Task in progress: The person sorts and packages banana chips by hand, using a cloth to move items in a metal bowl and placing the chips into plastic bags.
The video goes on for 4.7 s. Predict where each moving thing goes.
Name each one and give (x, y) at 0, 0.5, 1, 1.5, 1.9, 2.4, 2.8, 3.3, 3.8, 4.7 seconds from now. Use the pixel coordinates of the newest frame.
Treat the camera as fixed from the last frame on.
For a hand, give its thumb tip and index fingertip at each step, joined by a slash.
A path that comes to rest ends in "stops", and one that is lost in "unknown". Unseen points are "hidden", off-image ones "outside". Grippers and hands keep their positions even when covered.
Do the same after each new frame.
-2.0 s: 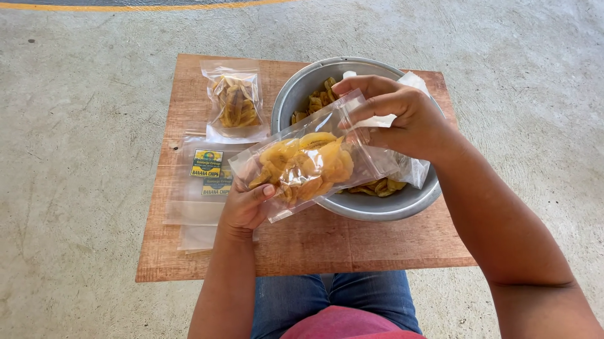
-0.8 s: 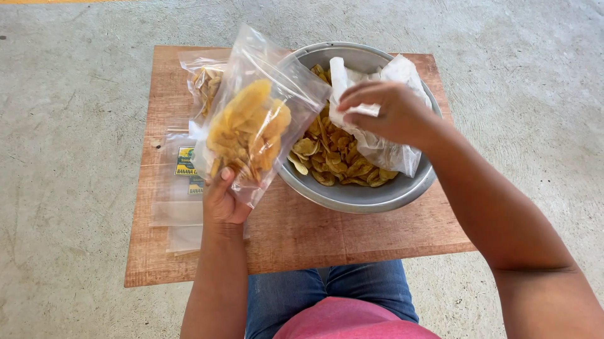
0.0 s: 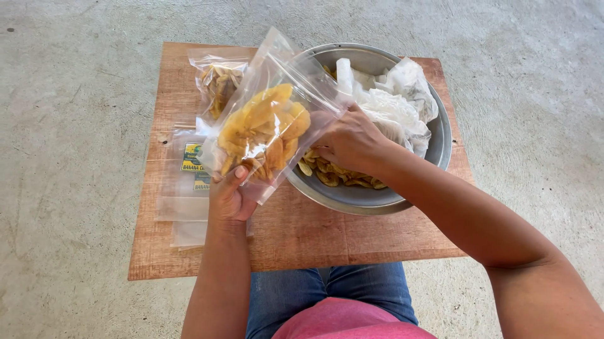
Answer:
clear zip bag of banana chips: (267, 122) (283, 134) (292, 141) (298, 143) (300, 151) (267, 125) (268, 124) (270, 125) (267, 125) (265, 125)
white cloth: (389, 105) (389, 105) (389, 105) (389, 105) (389, 105) (389, 105) (389, 105) (389, 105) (407, 93) (392, 112)
small round banana chip: hidden (345, 132) (358, 101) hidden hidden hidden hidden hidden hidden hidden
left hand: (246, 168)/(244, 131) (258, 174)/(251, 136) (267, 179)/(259, 142) (270, 181)/(263, 143) (271, 183)/(265, 142) (240, 170)/(238, 133) stops
right hand: (321, 144)/(319, 149) (355, 134)/(348, 126) (370, 92)/(366, 90) (351, 121)/(343, 113) (361, 153)/(341, 143) (373, 94)/(364, 74) (322, 169)/(320, 159) (328, 144)/(333, 147) (360, 141)/(360, 138) (375, 121)/(366, 111)

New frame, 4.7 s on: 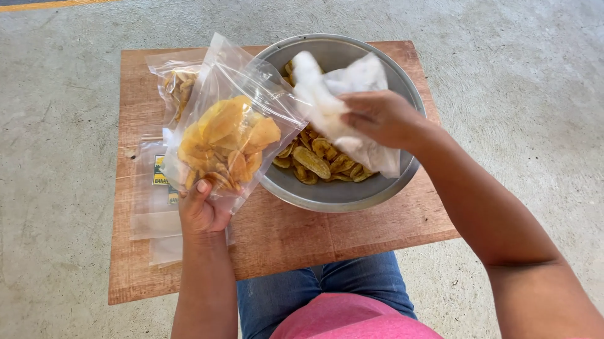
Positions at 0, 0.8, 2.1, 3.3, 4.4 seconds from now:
clear zip bag of banana chips: (232, 132) (229, 129) (233, 127) (222, 128) (231, 150)
white cloth: (351, 111) (334, 106) (363, 112) (349, 94) (374, 84)
left hand: (207, 181)/(204, 143) (208, 178)/(204, 141) (209, 174)/(206, 139) (204, 180)/(196, 144) (206, 197)/(201, 162)
right hand: (349, 115)/(340, 105) (324, 122)/(309, 110) (338, 145)/(338, 108) (356, 113)/(350, 79) (311, 116)/(293, 105)

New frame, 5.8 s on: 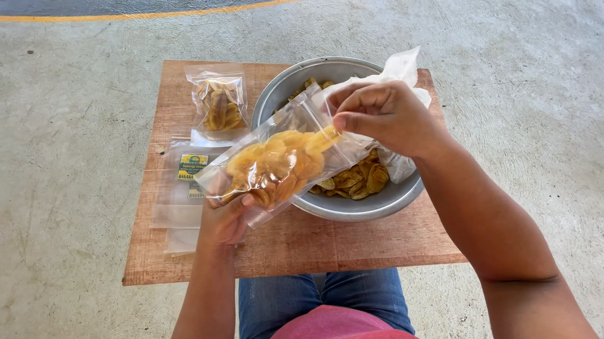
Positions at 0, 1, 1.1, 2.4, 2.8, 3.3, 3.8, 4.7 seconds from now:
clear zip bag of banana chips: (279, 162) (290, 165) (293, 165) (262, 152) (257, 152) (236, 155) (237, 156) (229, 160)
white cloth: (387, 99) (387, 99) (387, 99) (358, 115) (336, 128) (364, 119) (352, 113) (374, 123)
long banana chip: (324, 139) (306, 167) (303, 167) (258, 158) (252, 159) (226, 164) (227, 167) (218, 172)
left hand: (251, 196)/(243, 163) (262, 195)/(257, 160) (264, 195)/(258, 161) (234, 191)/(240, 158) (230, 193)/(235, 159) (211, 196)/(227, 166) (214, 197)/(229, 166) (206, 200)/(221, 167)
right hand: (339, 120)/(338, 121) (330, 166)/(319, 151) (326, 165)/(316, 151) (349, 133)/(346, 117) (328, 174)/(325, 166) (348, 128)/(342, 113) (334, 124)/(328, 109) (357, 147)/(353, 122)

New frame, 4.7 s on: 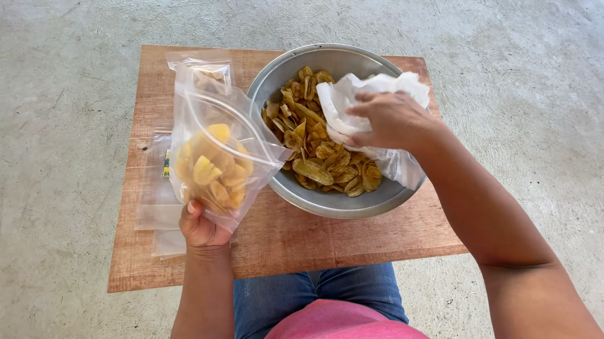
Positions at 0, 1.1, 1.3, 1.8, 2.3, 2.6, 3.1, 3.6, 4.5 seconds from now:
clear zip bag of banana chips: (217, 157) (255, 154) (263, 157) (275, 163) (281, 170) (275, 167) (284, 171) stops
white cloth: (373, 118) (381, 138) stops
long banana chip: (206, 170) (258, 160) (271, 162) (288, 170) (290, 175) hidden hidden hidden hidden
small yellow banana chip: hidden (330, 107) (358, 96) (323, 133) (321, 142) (309, 144) hidden hidden hidden
left hand: (194, 201)/(209, 164) (229, 197)/(222, 160) (240, 197)/(230, 161) (252, 200)/(241, 162) (250, 206)/(243, 166) (241, 204)/(238, 155) (252, 203)/(248, 164) stops
right hand: (351, 142)/(347, 115) (344, 111)/(339, 106) (372, 97)/(364, 93) (338, 134)/(335, 125) (336, 129)/(329, 128) (344, 130)/(328, 129) (355, 162)/(334, 152) (347, 161)/(333, 154) (350, 146)/(340, 137)

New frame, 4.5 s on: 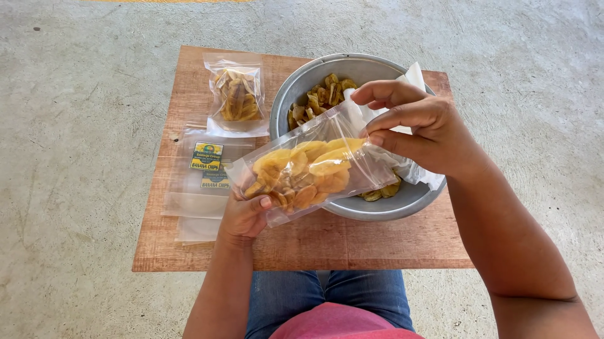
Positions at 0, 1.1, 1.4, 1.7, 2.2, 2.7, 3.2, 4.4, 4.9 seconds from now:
clear zip bag of banana chips: (308, 168) (310, 168) (311, 172) (312, 168) (303, 144) (339, 164) (388, 73) (224, 129) (234, 112)
left hand: (271, 198)/(270, 161) (276, 200)/(272, 161) (279, 200)/(277, 160) (279, 199)/(280, 156) (272, 193)/(277, 151) (300, 202)/(312, 149) (142, 156)/(123, 142) (218, 130)/(206, 120) (235, 110)/(210, 95)
right hand: (371, 143)/(363, 134) (360, 145)/(350, 132) (351, 145)/(342, 139) (347, 140)/(339, 133) (367, 115)/(356, 110) (367, 113)/(356, 107) (469, 52)/(461, 61) (365, 112)/(363, 73) (402, 123)/(406, 100)

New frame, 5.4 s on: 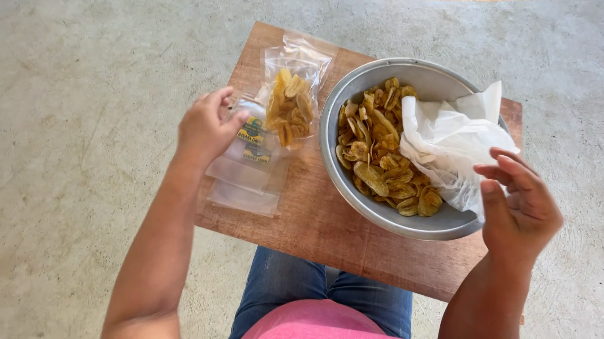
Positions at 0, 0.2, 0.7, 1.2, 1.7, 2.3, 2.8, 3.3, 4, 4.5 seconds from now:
empty clear zip bag with label: (243, 146) (243, 146) (238, 157) (52, 170) (248, 191) (366, 132) (443, 137) (449, 134) (455, 138) (438, 142)
left hand: (247, 115)/(231, 92) (238, 176)/(214, 143) (218, 176)/(205, 157) (29, 210)/(22, 211) (190, 151)/(188, 143) (262, 118)/(262, 101) (339, 116)/(343, 99) (329, 120)/(329, 101) (330, 131)/(325, 123) (339, 150)/(340, 129)
right hand: (480, 180)/(494, 165) (492, 197)/(512, 186) (487, 213)/(510, 202) (507, 225)/(529, 214) (489, 230)/(509, 218) (430, 197)/(452, 148) (490, 128)/(481, 104) (487, 128)/(488, 138) (493, 140)/(483, 139) (493, 138)/(485, 135)

